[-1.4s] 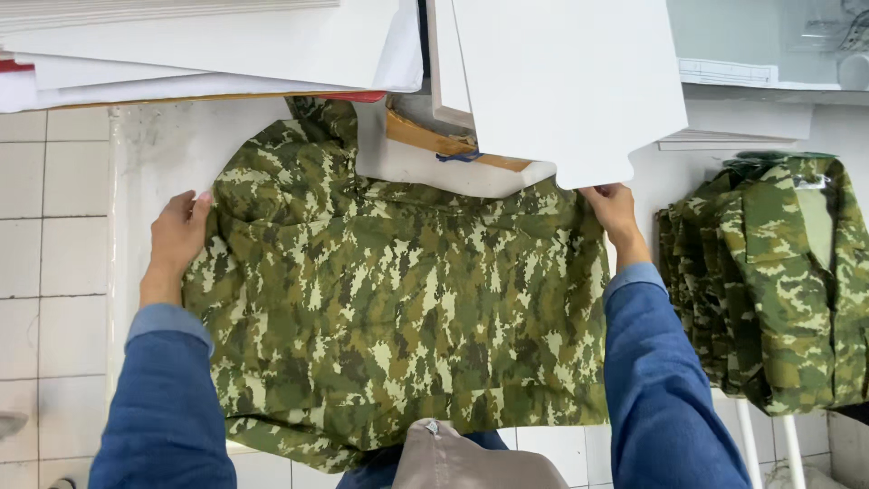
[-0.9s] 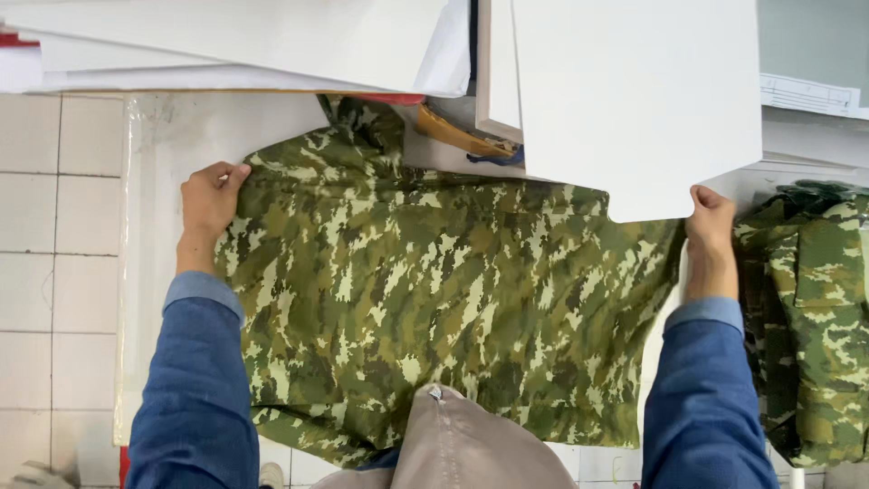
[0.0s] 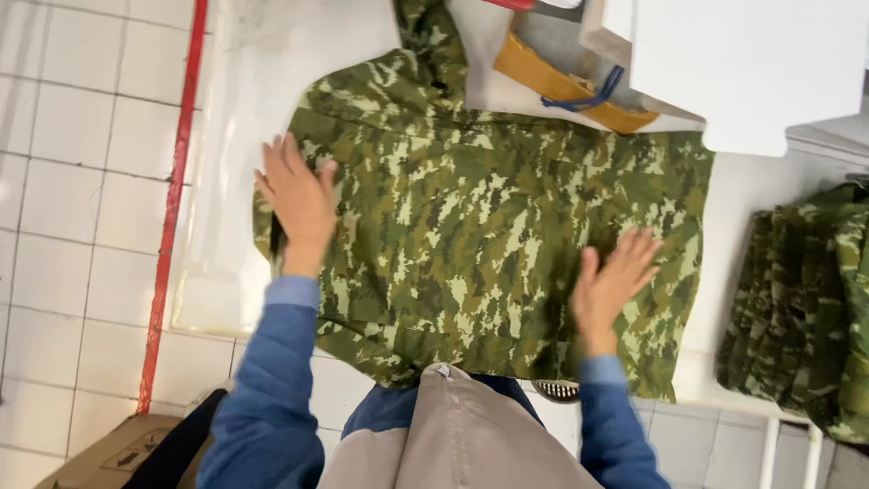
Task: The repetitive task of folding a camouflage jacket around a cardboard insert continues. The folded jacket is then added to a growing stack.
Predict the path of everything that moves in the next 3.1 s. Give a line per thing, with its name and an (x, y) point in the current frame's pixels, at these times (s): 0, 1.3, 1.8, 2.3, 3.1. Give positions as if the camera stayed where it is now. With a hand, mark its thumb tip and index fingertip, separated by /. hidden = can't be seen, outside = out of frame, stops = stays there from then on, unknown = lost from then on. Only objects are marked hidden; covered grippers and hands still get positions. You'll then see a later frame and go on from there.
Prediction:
white cardboard insert: (760, 61) (760, 61) (760, 61) outside (453, 268)
left hand: (333, 169)/(296, 145) (334, 265)/(307, 237) (392, 299)/(361, 261) (423, 328)/(416, 292) (345, 249)/(345, 237)
right hand: (586, 260)/(632, 234) (523, 274)/(553, 242) (717, 175)/(770, 142) (756, 150)/(750, 140) (529, 311)/(550, 294)

